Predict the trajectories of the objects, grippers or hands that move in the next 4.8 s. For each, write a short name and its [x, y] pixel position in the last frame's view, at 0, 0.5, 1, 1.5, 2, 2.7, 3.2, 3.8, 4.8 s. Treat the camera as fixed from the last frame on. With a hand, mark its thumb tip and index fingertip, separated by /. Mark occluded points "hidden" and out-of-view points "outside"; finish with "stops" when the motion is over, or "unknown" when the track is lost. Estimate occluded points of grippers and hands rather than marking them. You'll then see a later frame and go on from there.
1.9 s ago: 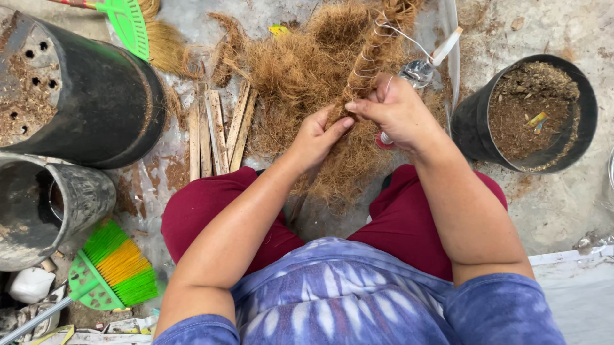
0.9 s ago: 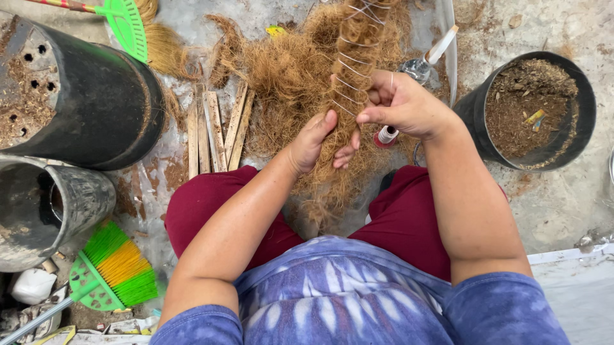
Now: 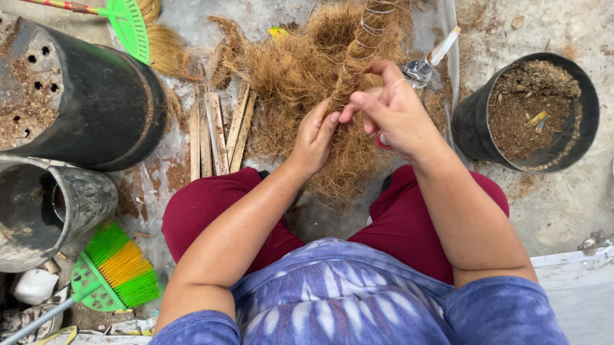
wooden pole wrapped in coconut fiber and string: [343, 91] [349, 89] [370, 89] [368, 94] [366, 94] [364, 98] [364, 93] [357, 102] [349, 98]
left hand: [338, 113]/[345, 98] [337, 111]/[356, 104] [334, 105]/[360, 114] [355, 117]/[356, 104] [354, 117]/[355, 94] [340, 102]/[359, 105] [336, 132]/[322, 96] [359, 130]/[358, 111] [331, 118]/[350, 96]
right hand: [355, 96]/[365, 69] [348, 108]/[357, 112] [380, 91]/[377, 92] [380, 87]/[388, 97] [375, 91]/[375, 97] [357, 124]/[373, 124] [354, 111]/[382, 117] [352, 123]/[348, 109] [346, 117]/[363, 99]

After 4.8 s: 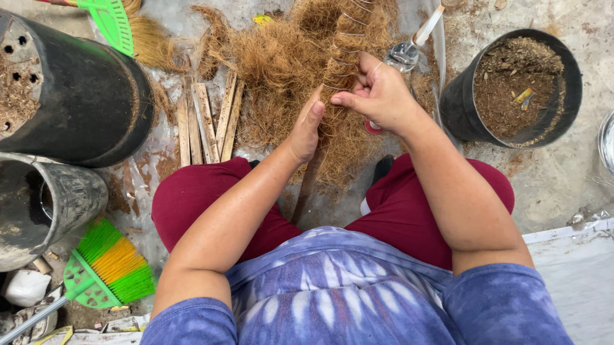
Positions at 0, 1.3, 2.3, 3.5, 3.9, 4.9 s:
wooden pole wrapped in coconut fiber and string: [337, 81] [319, 82] [331, 87] [320, 74] [335, 86] [334, 73]
left hand: [319, 102]/[338, 80] [334, 102]/[331, 103] [298, 95]/[343, 90] [304, 92]/[321, 84] [315, 102]/[345, 116] [321, 102]/[329, 86]
right hand: [334, 100]/[350, 82] [342, 103]/[348, 95] [334, 112]/[321, 83] [333, 89]/[333, 67] [344, 119]/[332, 104] [346, 88]/[350, 57]

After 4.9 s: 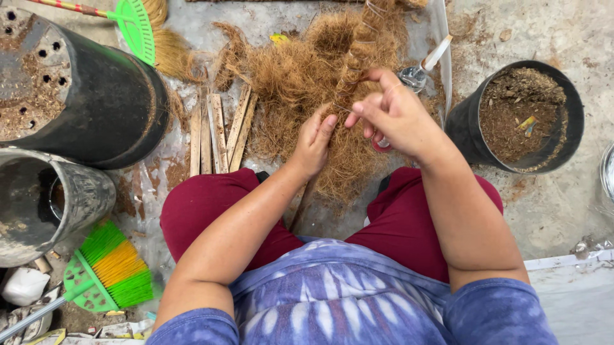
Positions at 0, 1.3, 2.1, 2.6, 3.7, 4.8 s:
wooden pole wrapped in coconut fiber and string: [345, 91] [369, 95] [364, 95] [352, 93] [339, 93] [329, 88]
left hand: [331, 118]/[339, 103] [364, 113]/[373, 114] [357, 117]/[364, 109] [354, 112]/[359, 107] [341, 110]/[343, 95] [331, 109]/[330, 93]
right hand: [358, 106]/[363, 77] [383, 126]/[396, 107] [374, 115]/[375, 103] [367, 116]/[377, 108] [356, 118]/[357, 106] [344, 124]/[349, 125]

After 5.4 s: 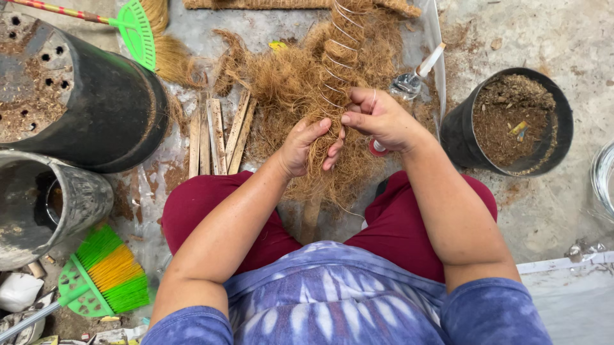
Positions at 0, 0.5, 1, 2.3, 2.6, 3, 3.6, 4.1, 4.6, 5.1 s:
wooden pole wrapped in coconut fiber and string: [331, 98] [324, 100] [330, 104] [343, 101] [349, 99] [366, 100] [368, 104] [357, 96] [419, 96] [408, 103]
left hand: [328, 119]/[340, 133] [324, 125]/[331, 124] [330, 133]/[335, 129] [341, 131]/[344, 123] [348, 129]/[350, 124] [347, 115]/[362, 106] [347, 105]/[363, 117] [337, 93]/[355, 88] [369, 98]/[400, 104] [280, 129]/[280, 130]
right hand: [347, 119]/[342, 115] [336, 122]/[335, 127] [341, 129]/[337, 134] [350, 128]/[349, 129] [357, 125]/[356, 127] [376, 116]/[377, 115] [383, 116]/[379, 110] [358, 105]/[378, 116] [425, 105]/[424, 107] [415, 104]/[427, 119]

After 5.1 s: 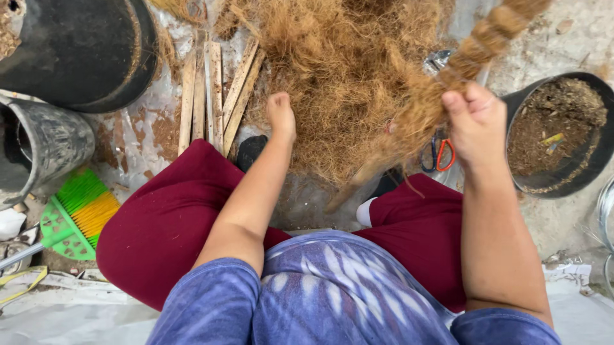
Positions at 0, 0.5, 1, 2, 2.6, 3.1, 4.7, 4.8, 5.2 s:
wooden pole wrapped in coconut fiber and string: [439, 91] [451, 87] [469, 101] [471, 93] [469, 92] [461, 86] [441, 75] [438, 71] [430, 64]
loose clump of brown coconut fiber: [317, 46] [317, 46] [336, 56] [307, 46] [319, 37] [321, 49] [297, 54] [298, 58] [300, 73]
left hand: [286, 84]/[285, 85] [328, 122]/[293, 94] [323, 82]/[317, 75] [225, 77]/[205, 81] [288, 92]/[275, 70] [293, 53]/[280, 47] outside unknown
right hand: [448, 95]/[456, 113] [443, 104]/[445, 115] [457, 119]/[461, 132] [461, 110]/[457, 107] [460, 112]/[457, 108] [455, 101]/[471, 123] [433, 95]/[463, 120] [430, 92]/[459, 116] [421, 85]/[454, 106]

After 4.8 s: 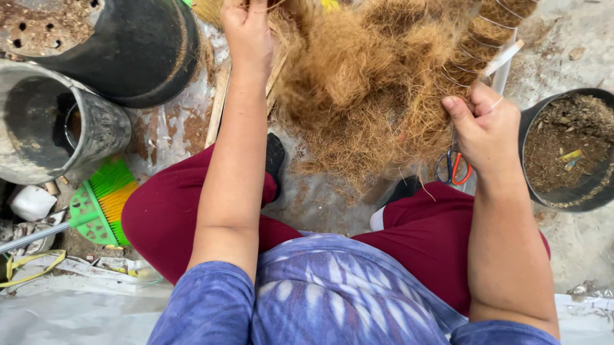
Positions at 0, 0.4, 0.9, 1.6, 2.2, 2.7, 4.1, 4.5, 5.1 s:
wooden pole wrapped in coconut fiber and string: [456, 79] [447, 71] [429, 75] [437, 89] [427, 92] [419, 78] [415, 75] [413, 72] [404, 72]
loose clump of brown coconut fiber: [328, 51] [331, 56] [328, 66] [331, 78] [332, 74] stops
right hand: [447, 97]/[475, 122] [439, 90]/[470, 112] [414, 109]/[444, 125] [430, 109]/[457, 127] [426, 109]/[442, 125] [437, 76]/[442, 87] [434, 64]/[439, 76] [428, 55]/[428, 68] [413, 57]/[420, 71]

